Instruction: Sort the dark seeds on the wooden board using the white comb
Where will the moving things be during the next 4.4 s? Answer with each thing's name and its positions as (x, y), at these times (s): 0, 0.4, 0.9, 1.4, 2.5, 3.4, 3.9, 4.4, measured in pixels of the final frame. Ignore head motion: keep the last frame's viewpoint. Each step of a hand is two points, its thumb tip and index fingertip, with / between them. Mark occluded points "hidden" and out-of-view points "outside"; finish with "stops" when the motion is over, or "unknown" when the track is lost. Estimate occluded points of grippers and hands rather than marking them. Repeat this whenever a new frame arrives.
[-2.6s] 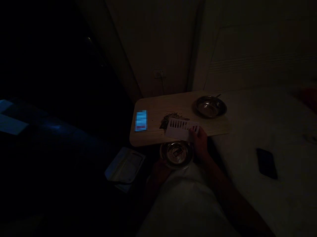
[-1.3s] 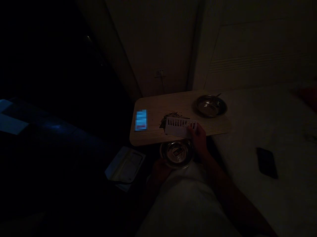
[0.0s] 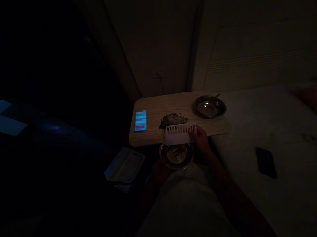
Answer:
white slotted plastic comb: (180, 134) (181, 129) (182, 125) (178, 126) (171, 127) stops
right hand: (189, 130)/(189, 130) (191, 129)/(190, 128) (191, 127)/(191, 127) (187, 127)/(186, 127) (179, 126)/(179, 125) (180, 127)/(180, 124) (181, 131)/(180, 125) (179, 130)/(179, 129)

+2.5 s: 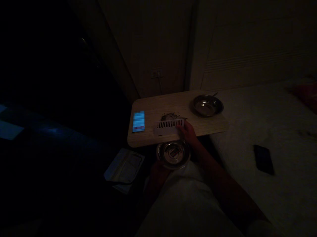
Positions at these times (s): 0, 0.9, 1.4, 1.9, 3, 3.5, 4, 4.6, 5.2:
white slotted plastic comb: (169, 127) (170, 127) (170, 127) (169, 128) (181, 124) (187, 119) stops
right hand: (177, 125)/(177, 125) (178, 126)/(178, 124) (179, 130)/(178, 125) (177, 130)/(177, 129) (190, 127)/(191, 126) (194, 126)/(196, 122) stops

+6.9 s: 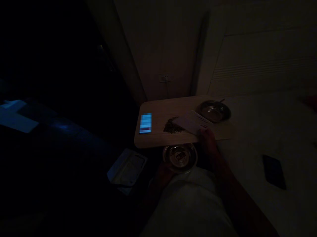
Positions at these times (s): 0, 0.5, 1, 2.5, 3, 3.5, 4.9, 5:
white slotted plastic comb: (193, 122) (193, 122) (193, 122) (193, 123) (197, 123) (190, 125) (189, 128) (189, 128)
right hand: (199, 129)/(200, 129) (199, 129)/(201, 130) (200, 129)/(201, 131) (200, 129)/(200, 129) (207, 127)/(207, 125) (201, 128)/(201, 125) stops

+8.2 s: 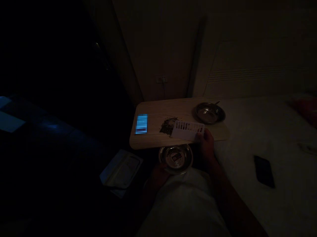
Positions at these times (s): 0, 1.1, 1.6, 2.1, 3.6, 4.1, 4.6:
white slotted plastic comb: (188, 130) (187, 134) (186, 131) (199, 124) (190, 137) (188, 133) (187, 128)
right hand: (198, 133)/(198, 131) (198, 135)/(199, 132) (197, 134)/(197, 132) (207, 130)/(208, 129) (201, 136)/(201, 134) unknown

